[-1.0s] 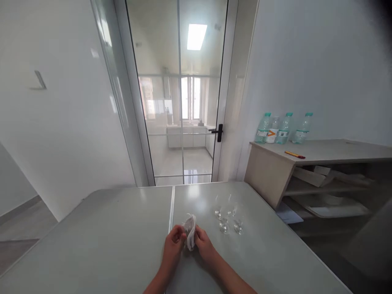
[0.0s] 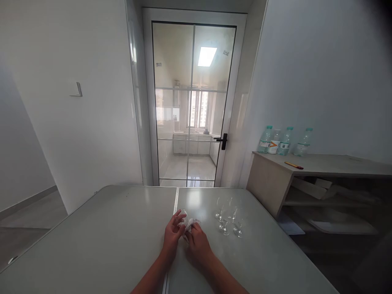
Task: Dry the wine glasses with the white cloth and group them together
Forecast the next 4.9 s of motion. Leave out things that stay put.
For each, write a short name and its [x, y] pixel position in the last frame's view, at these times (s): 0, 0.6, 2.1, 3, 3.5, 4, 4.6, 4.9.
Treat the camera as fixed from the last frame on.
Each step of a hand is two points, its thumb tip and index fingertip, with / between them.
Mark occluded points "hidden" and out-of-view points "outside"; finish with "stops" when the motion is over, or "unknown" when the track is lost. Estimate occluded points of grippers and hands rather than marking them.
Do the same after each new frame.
clear wine glass: [183, 221] [186, 232] [193, 229] [197, 224] [191, 223] [183, 223] [181, 222] [183, 225]
white cloth: [190, 226] [196, 220] [201, 215] [196, 231] [191, 238] [188, 238] [194, 230] [189, 242]
left hand: [185, 224]/[182, 213] [185, 222]/[185, 214] [191, 232]/[193, 239] [192, 229]/[193, 234] [188, 235]/[193, 241] [182, 219]/[183, 214] [175, 221]/[174, 210] [184, 231]/[179, 215]
right hand: [186, 231]/[184, 235] [201, 215]/[191, 214] [193, 230]/[188, 218] [198, 219]/[190, 223] [187, 228]/[188, 233] [185, 228]/[185, 239] [195, 219]/[190, 226] [191, 222]/[185, 232]

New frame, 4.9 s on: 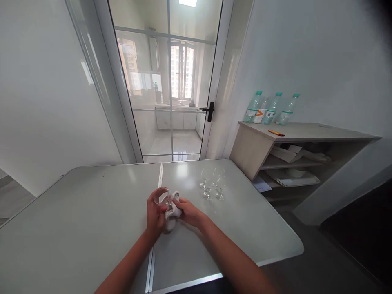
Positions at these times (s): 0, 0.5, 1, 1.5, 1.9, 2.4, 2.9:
clear wine glass: [164, 201] [158, 195] [165, 196] [168, 196] [183, 188] [196, 183] [195, 184]
white cloth: [172, 213] [184, 196] [198, 215] [199, 222] [205, 218] [212, 218] [173, 234]
left hand: [165, 206]/[160, 191] [163, 199]/[152, 189] [169, 198]/[160, 189] [172, 197]/[164, 187] [164, 195]/[160, 189] [165, 203]/[168, 195] [164, 199]/[169, 201]
right hand: [174, 196]/[169, 205] [182, 203]/[183, 203] [177, 227]/[163, 211] [176, 225]/[167, 208] [185, 218]/[180, 198] [193, 211]/[192, 192] [176, 237]/[171, 235]

